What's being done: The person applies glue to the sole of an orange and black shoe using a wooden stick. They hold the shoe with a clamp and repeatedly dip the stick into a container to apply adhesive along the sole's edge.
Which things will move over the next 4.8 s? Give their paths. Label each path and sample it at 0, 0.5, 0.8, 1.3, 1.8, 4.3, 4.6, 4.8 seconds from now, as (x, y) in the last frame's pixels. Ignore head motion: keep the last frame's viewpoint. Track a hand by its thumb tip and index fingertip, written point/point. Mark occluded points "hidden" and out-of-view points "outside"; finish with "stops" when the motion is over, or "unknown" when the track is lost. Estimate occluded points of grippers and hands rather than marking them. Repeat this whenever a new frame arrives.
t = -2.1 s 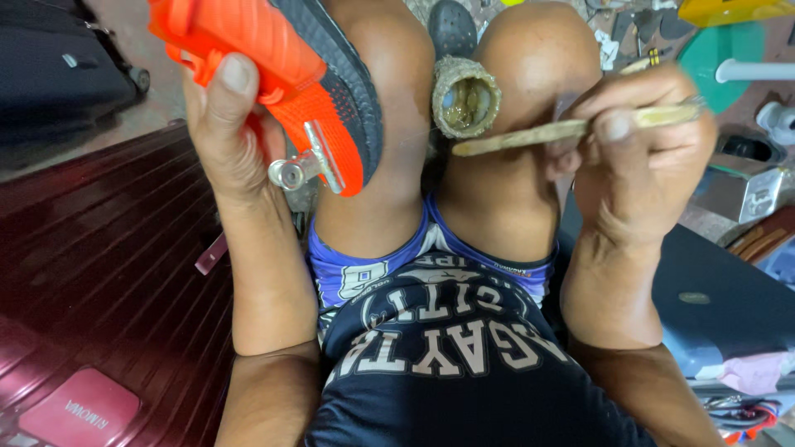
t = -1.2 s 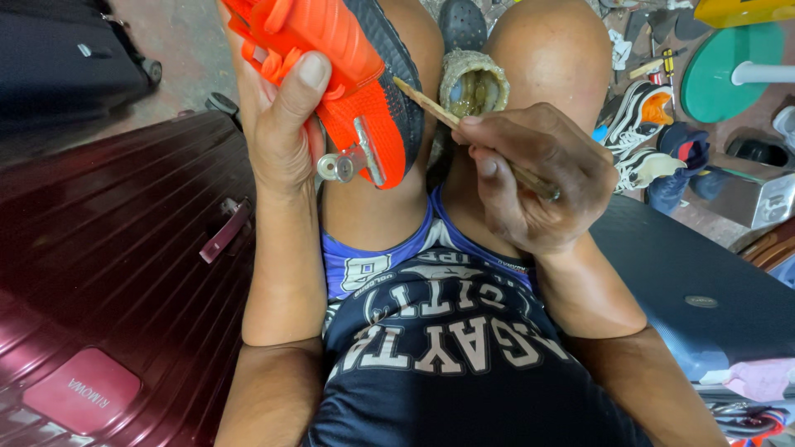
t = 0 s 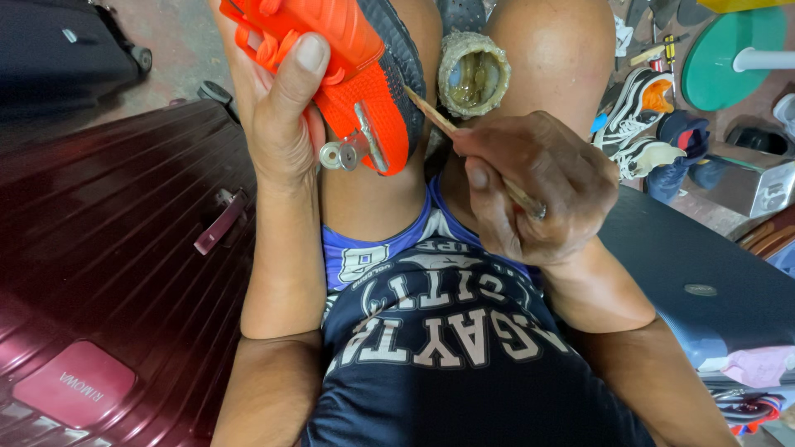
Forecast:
orange and black shoe with metal clamp: (340, 60) (331, 58) (335, 58) (339, 64) (339, 67) hidden (325, 77) (329, 88)
wooden glue stick: (475, 150) (543, 130) (490, 136) (474, 141) (485, 135) (498, 63) (545, 33) (538, 24)
left hand: (317, 45)/outside (290, 35)/outside (294, 47)/outside (303, 46)/outside (315, 58)/outside unknown
right hand: (467, 136)/(468, 125) (574, 150)/(562, 121) (501, 139)/(496, 124) (468, 145)/(478, 133) (493, 136)/(489, 125) (448, 96)/(476, 7) (486, 65)/outside (468, 76)/outside

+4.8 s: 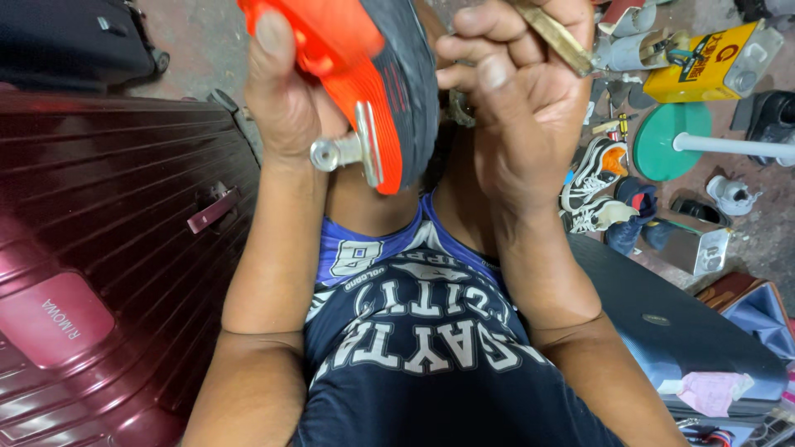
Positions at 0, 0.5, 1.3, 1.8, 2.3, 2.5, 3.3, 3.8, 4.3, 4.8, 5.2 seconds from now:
orange and black shoe with metal clamp: (366, 68) (340, 67) (319, 72) (287, 95) (273, 112) (279, 129) (351, 208) (384, 215) (374, 200) (358, 202) (364, 203)
wooden glue stick: (547, 27) (474, 38) (490, 57) (481, 62) (480, 64) (472, 66) (389, 108) (389, 90) (457, 81) (511, 75) (518, 73)
left hand: (261, 24)/outside (285, 88)/outside (222, 131)/outside (209, 49)/outside (176, 172)/(159, 34) (68, 200)/(140, 58) (297, 211)/(288, 184) (395, 187)/(377, 162) (328, 187)/(337, 167) (317, 189)/(319, 179) (332, 189)/(330, 175)
right hand: (490, 60)/outside (437, 110)/(470, 11) (432, 111)/(467, 34) (430, 120)/(456, 59) (420, 114)/(432, 46) (415, 111)/(417, 42) (408, 168)/(376, 135) (415, 134)/(388, 114) unknown

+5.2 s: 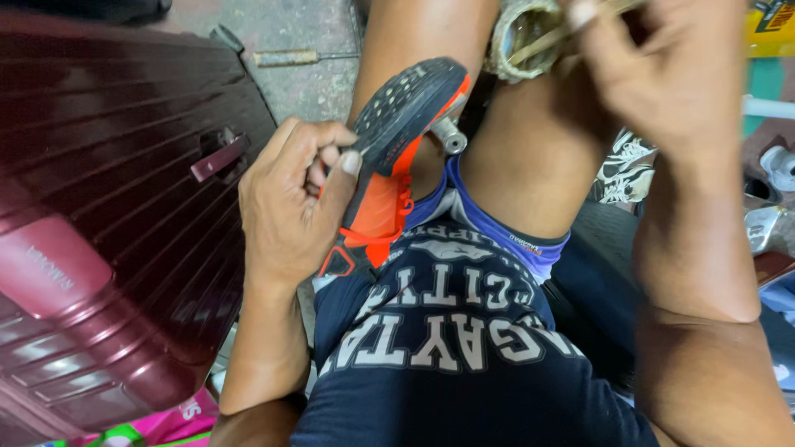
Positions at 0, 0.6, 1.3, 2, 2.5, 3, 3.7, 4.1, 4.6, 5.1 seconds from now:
wooden glue stick: (571, 27) (521, 75) (451, 141) (479, 157) (567, 38) (561, 22) (494, 167) (448, 149) (447, 165) (676, 36)
left hand: (349, 157)/(347, 141) (364, 144)/(355, 138) (366, 146)/(355, 142) (365, 149)/(354, 139) (353, 153)/(352, 140) (354, 152)/(351, 139) (367, 150)/(356, 143) (368, 147)/(356, 140) (369, 144)/(358, 139) (367, 155)/(361, 142)
right hand: (596, 13)/(586, 20) (723, 31)/(692, 37) (445, 134)/(469, 134) (493, 154)/(493, 152) (561, 44)/(563, 32) (577, 9)/(573, 16) (500, 126)/(515, 119) (439, 137)/(467, 134) (442, 155)/(464, 141) (620, 70)/(630, 57)

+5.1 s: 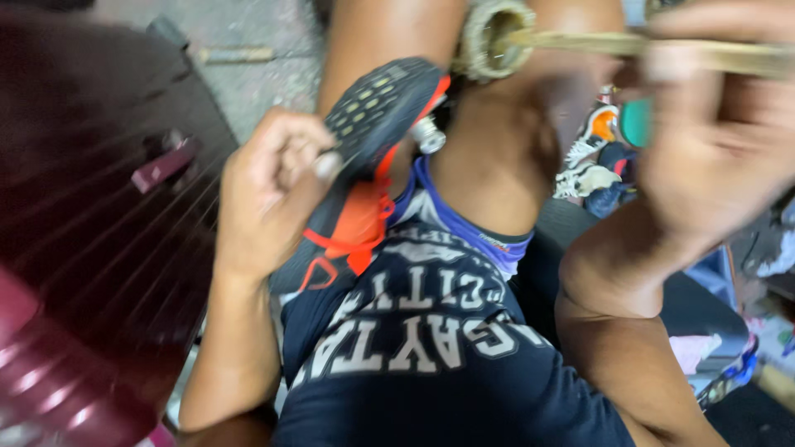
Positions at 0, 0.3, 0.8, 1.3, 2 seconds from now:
orange and black shoe with metal clamp: (354, 180) (359, 178) (356, 172) (353, 191) (348, 198)
wooden glue stick: (640, 47) (548, 33) (533, 12) (492, 79) (423, 191)
right hand: (586, 80)/(595, 67) (541, 42)/(540, 30) (537, 23)/(532, 19) (679, 75)/(660, 71) (419, 190)/(446, 168)

